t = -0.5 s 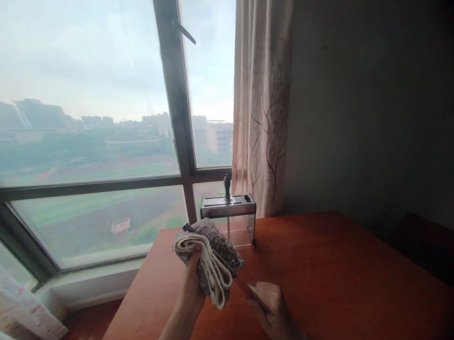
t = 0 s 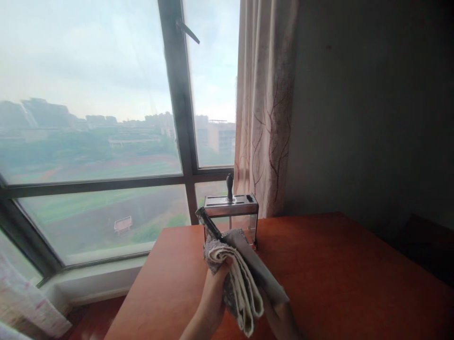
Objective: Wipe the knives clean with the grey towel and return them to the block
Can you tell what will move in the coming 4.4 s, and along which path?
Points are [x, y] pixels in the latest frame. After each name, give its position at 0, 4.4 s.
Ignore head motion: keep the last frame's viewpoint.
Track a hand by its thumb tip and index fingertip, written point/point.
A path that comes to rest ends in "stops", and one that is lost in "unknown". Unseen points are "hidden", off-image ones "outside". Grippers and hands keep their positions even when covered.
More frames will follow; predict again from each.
folded grey towel: [233, 279] [211, 261]
black-handled cleaver: [240, 249] [233, 275]
left hand: [231, 259]/[230, 253] [204, 246]/[210, 241]
right hand: [258, 290]/[252, 289] [249, 300]/[246, 304]

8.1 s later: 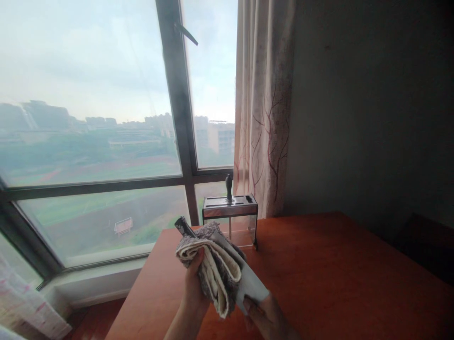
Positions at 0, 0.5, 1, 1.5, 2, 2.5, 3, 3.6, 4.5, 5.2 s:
folded grey towel: [213, 267] [227, 280] [212, 266] [225, 277] [225, 276] [228, 279] [217, 270] [213, 267] [202, 264] [211, 266]
black-handled cleaver: [233, 257] [229, 245] [233, 265] [223, 242] [227, 239] [228, 238] [216, 230] [205, 228] [200, 233] [204, 229]
left hand: [207, 251]/[211, 247] [223, 258]/[226, 256] [204, 249]/[208, 246] [220, 257]/[225, 256] [223, 258]/[223, 254] [227, 261]/[226, 255] [217, 254]/[220, 253] [204, 246]/[210, 242] [193, 246]/[204, 236] [202, 244]/[208, 241]
right hand: [247, 299]/[248, 325] [245, 304]/[238, 309] [248, 304]/[246, 326] [247, 304]/[241, 324] [268, 258]/[269, 272] [242, 221]/[238, 230] [264, 261]/[268, 277] [279, 265]/[287, 284] [229, 284]/[227, 278] [275, 254]/[276, 271]

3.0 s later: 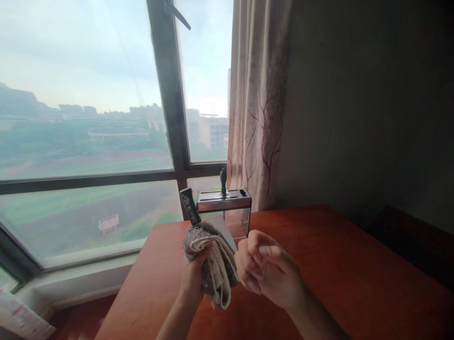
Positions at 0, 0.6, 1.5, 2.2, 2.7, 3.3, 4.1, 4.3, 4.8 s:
folded grey towel: [211, 262] [208, 259] [197, 257] [206, 258] [209, 255] [217, 260] [227, 270] [224, 267] [229, 265]
black-handled cleaver: [211, 224] [199, 222] [194, 227] [198, 223] [202, 220] [212, 221] [228, 232] [221, 216] [242, 225]
left hand: [212, 247]/[215, 245] [198, 240]/[205, 236] [187, 240]/[199, 230] [196, 238]/[203, 235] [205, 240]/[206, 237] [214, 245]/[213, 241] [232, 265]/[231, 261] [229, 260]/[228, 251] [230, 266]/[233, 267]
right hand: [260, 250]/[263, 264] [273, 252]/[280, 270] [224, 274]/[222, 268] [268, 244]/[269, 259] [275, 252]/[281, 272] [263, 256]/[272, 274] [210, 202]/[210, 194] [205, 210]/[205, 201] [236, 174]/[236, 163]

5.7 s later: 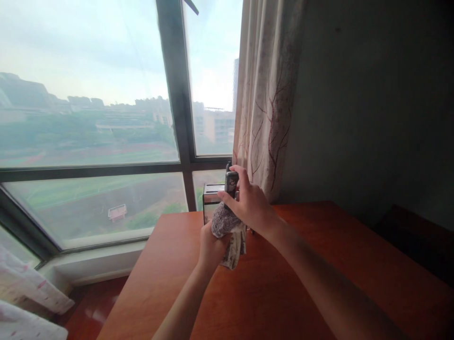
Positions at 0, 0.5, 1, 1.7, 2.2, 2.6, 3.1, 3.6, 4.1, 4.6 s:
folded grey towel: [229, 234] [229, 246] [218, 250] [217, 250] [219, 252] [217, 250] [219, 251] stops
black-handled cleaver: [231, 196] [239, 193] [219, 156] [219, 170] [215, 196] stops
black-handled honing steel: [229, 165] [229, 165] [229, 165] [229, 165] [229, 165] [229, 165] [229, 165] [226, 185] [228, 162] [232, 143]
left hand: [232, 231]/[231, 228] [230, 238]/[230, 233] [218, 236]/[217, 232] [216, 235]/[215, 231] [217, 236]/[217, 231] [213, 234]/[215, 232] [207, 235]/[217, 231] [198, 237]/[214, 231] [201, 236]/[218, 228] [201, 237]/[218, 233]
right hand: [222, 191]/[230, 169] [231, 157]/[234, 140] [205, 122]/[208, 97] [206, 144]/[209, 128] [204, 176]/[208, 160] [205, 181]/[208, 162] [228, 167]/[234, 160] [226, 173]/[227, 164] [233, 142]/[234, 134] [240, 114]/[241, 104]

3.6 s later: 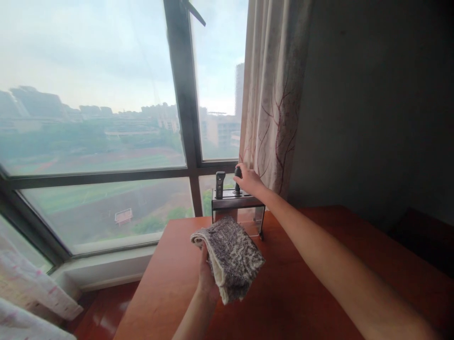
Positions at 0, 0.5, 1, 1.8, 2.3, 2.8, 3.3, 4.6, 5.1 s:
folded grey towel: [230, 258] [231, 259] [232, 260] [235, 263] [214, 250] [207, 248] [189, 242] [190, 247] [197, 248]
black-handled honing steel: [238, 190] [241, 167] [245, 148] [257, 225] [242, 243] [232, 244] [223, 261] [219, 265] [227, 267]
left hand: [209, 244]/[225, 237] [211, 242]/[229, 233] [212, 243]/[229, 239] [213, 244]/[231, 239] [203, 242]/[206, 232] [197, 239]/[200, 229] [172, 238]/[180, 226] [185, 238]/[188, 233] unknown
right hand: [235, 177]/[236, 168] [242, 147]/[243, 138] [250, 119]/[250, 109] [294, 229]/[299, 222] [266, 263]/[265, 256] [257, 264]/[255, 269] [239, 275]/[229, 276] [235, 282]/[229, 276] [236, 271]/[230, 284]

